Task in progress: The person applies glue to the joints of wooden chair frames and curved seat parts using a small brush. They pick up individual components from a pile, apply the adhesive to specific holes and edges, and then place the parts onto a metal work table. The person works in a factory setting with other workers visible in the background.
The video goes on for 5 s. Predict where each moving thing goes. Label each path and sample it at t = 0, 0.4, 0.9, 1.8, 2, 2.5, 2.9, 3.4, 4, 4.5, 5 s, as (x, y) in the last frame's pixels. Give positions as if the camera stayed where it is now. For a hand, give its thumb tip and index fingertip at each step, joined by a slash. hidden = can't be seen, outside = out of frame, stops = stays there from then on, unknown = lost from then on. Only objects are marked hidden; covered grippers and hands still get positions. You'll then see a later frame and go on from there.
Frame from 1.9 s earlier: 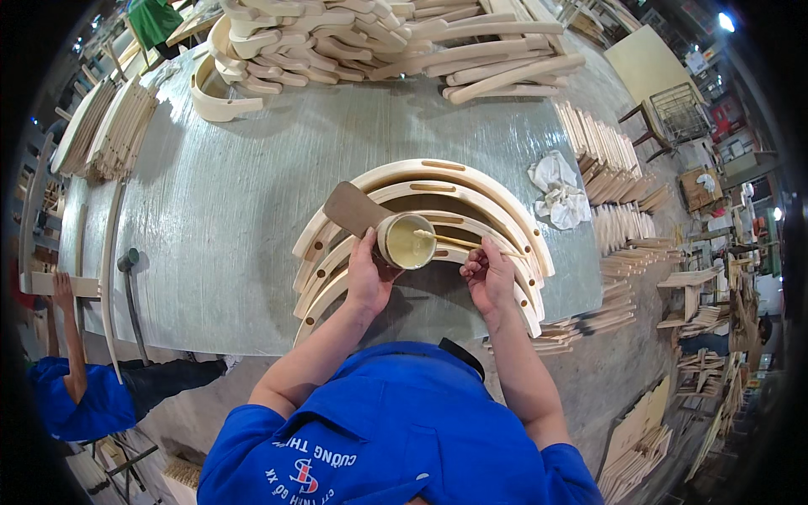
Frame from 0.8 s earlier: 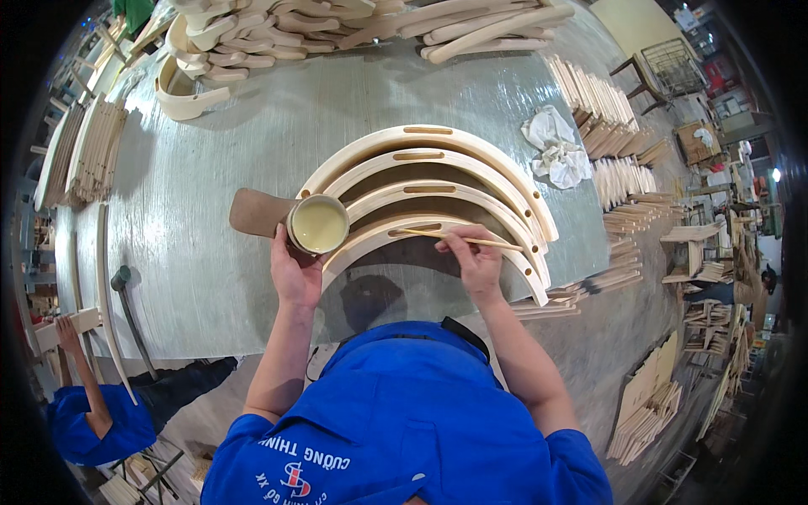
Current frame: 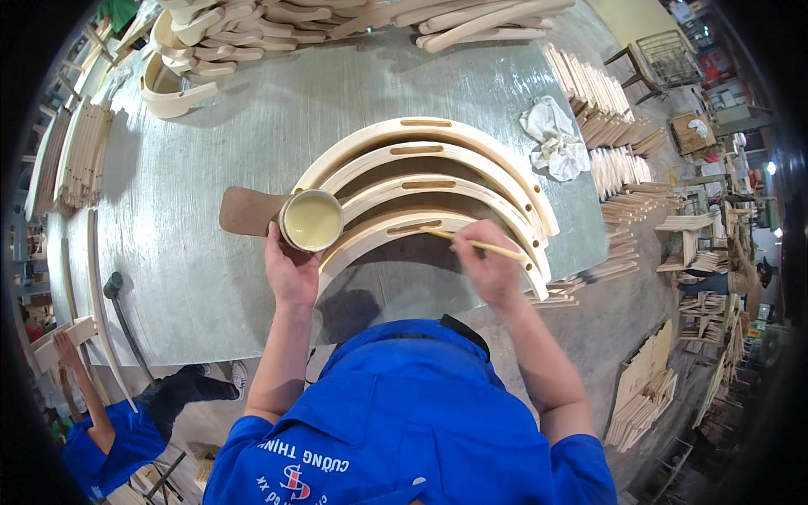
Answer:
glue cup with brown flap: (308, 222) (313, 211) (311, 197) (285, 246) (289, 257) (450, 215) (569, 180) stops
thin wooden glue brush: (473, 244) (461, 254) (421, 277) (426, 261) (463, 252) (589, 219) (598, 220) (593, 226) stops
set of four curved wooden backrests: (423, 177) (423, 177) (423, 177) (423, 177) (423, 177) (423, 177) (423, 177) (423, 177) (392, 173) (332, 216) (194, 297)
left hand: (271, 226)/(289, 207) (275, 217)/(293, 199) (273, 203)/(291, 187) (249, 255)/(265, 230) (251, 269)/(265, 241) (392, 210)/(412, 189) (549, 156)/(548, 160) (456, 153)/(445, 138) (331, 200)/(307, 157) (288, 313)/(256, 301) (259, 340)/(222, 365)
right hand: (458, 240)/(462, 240) (446, 253)/(445, 249) (425, 278)/(417, 266) (418, 257)/(424, 257) (446, 248)/(451, 248) (579, 217)/(579, 213) (604, 239)/(599, 231) (583, 220)/(575, 216) (470, 254)/(457, 244) (373, 251)/(355, 242) (314, 338)/(279, 294)

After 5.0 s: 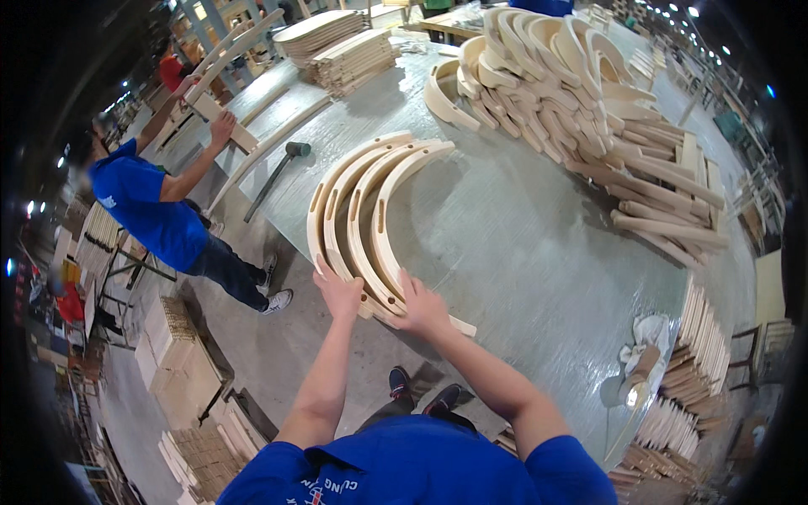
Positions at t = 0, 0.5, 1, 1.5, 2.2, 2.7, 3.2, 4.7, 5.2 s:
set of four curved wooden backrests: (353, 212) (348, 175) (361, 113) (400, 73) (412, 76) stops
H-shaped wooden chair frame: hidden hidden hidden hidden hidden hidden hidden (476, 386) (526, 325)
left hand: (357, 279)/(316, 261) (364, 241)/(330, 220) (380, 154)/(362, 139) (390, 90)/(385, 78) (442, 287)/(446, 284) (474, 415)/(471, 411) (520, 466)/(521, 464) (363, 412)/(358, 402) (435, 320)/(438, 283)
right hand: (392, 317)/(407, 270) (407, 266)/(411, 225) (416, 169)/(422, 141) (409, 105)/(417, 93) (480, 310)/(482, 305) outside (537, 483)/(540, 480) outside/(517, 503) (648, 385)/(643, 384)

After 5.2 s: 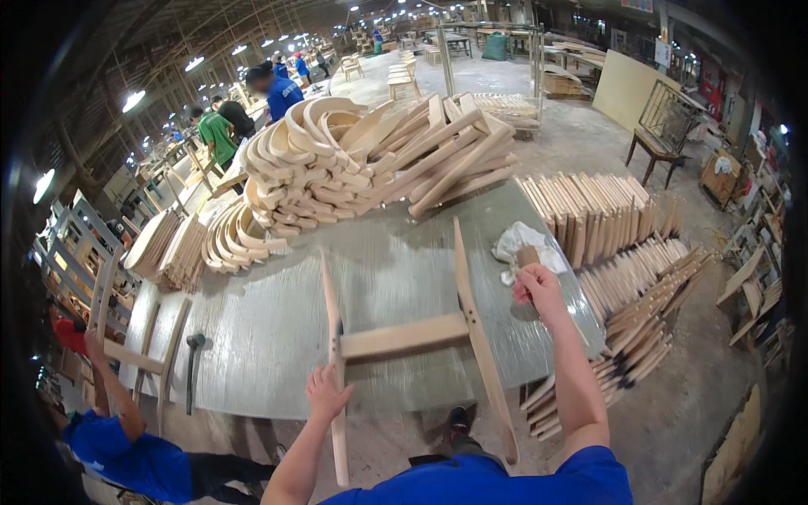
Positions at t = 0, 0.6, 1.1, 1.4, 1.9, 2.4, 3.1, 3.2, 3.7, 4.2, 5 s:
glue cup with brown flap: (529, 263) (529, 263) (529, 263) (529, 263) (529, 263) (529, 263) (529, 263) (529, 263) (529, 263) (529, 263) (543, 292)
H-shaped wooden chair frame: (404, 336) (408, 343) (403, 352) (411, 360) (415, 367) (408, 357) (400, 335) stops
U-shaped wooden chair frame: hidden hidden hidden hidden (501, 98) (521, 70) (293, 209) (248, 270) (371, 292) (361, 295) (361, 295)
left hand: (351, 389)/(330, 365) (357, 366)/(337, 351) (357, 377)/(336, 359) (354, 384)/(331, 363) (349, 387)/(329, 368) (347, 380)/(327, 362) (329, 262)/(318, 265) (297, 318)/(292, 322) (313, 412)/(309, 411) (394, 337)/(393, 333) (532, 261)/(527, 260)
right hand: (520, 273)/(518, 277) (488, 99)/(484, 97) (445, 135)/(448, 131) (459, 133)/(454, 118) (492, 93)/(495, 95) (542, 94)/(535, 76) (163, 169)/(165, 126) (221, 199)/(219, 155) (460, 365)/(468, 361) (545, 336)/(535, 338) (592, 331)/(588, 329)

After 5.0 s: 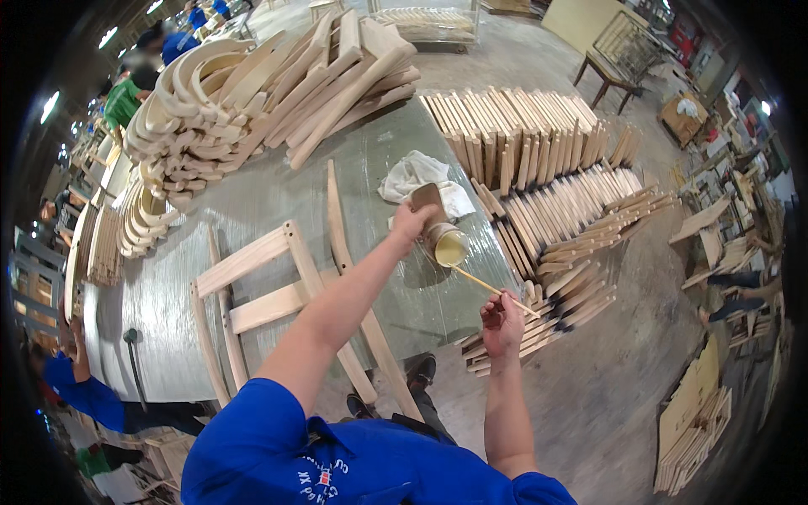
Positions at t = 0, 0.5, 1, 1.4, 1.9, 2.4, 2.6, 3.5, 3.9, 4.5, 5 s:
glue cup with brown flap: (444, 242) (299, 320) (203, 385) (195, 378) (189, 332) (201, 324) (204, 337) (211, 340) (224, 366) stops
thin wooden glue brush: (492, 289) (361, 340) (172, 390) (176, 357) (196, 305) (189, 268) (182, 260) (172, 271) (174, 267) (177, 265) (179, 279)
left hand: (433, 202)/(429, 199) (294, 291)/(325, 291) (191, 372)/(205, 360) (186, 372)/(199, 359) (183, 332)/(195, 315) (193, 327)/(205, 314) (191, 337)/(205, 328) (200, 335)/(212, 327) (213, 366)/(223, 355) stops
right hand: (508, 294)/(503, 290) (409, 327)/(405, 320) (187, 375)/(196, 372) (187, 340)/(195, 342) (214, 285)/(216, 291) (200, 253)/(203, 253) (189, 255)/(193, 254) (182, 267)/(186, 265) (183, 261)/(186, 258) (187, 267)/(191, 264) (187, 278)/(194, 274)

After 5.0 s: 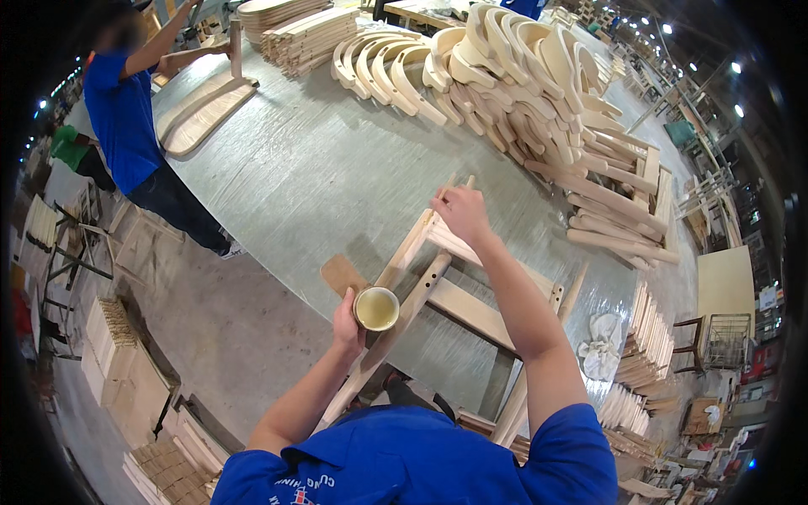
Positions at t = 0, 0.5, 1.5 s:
glue cup with brown flap: (374, 308) (361, 278) (414, 291)
thin wooden glue brush: (442, 205) (460, 257) (481, 306)
left hand: (348, 289)/(369, 290) (328, 259)/(347, 258) (386, 270)/(413, 271)
right hand: (432, 203)/(438, 206) (455, 253)/(455, 258) (490, 301)/(488, 312)

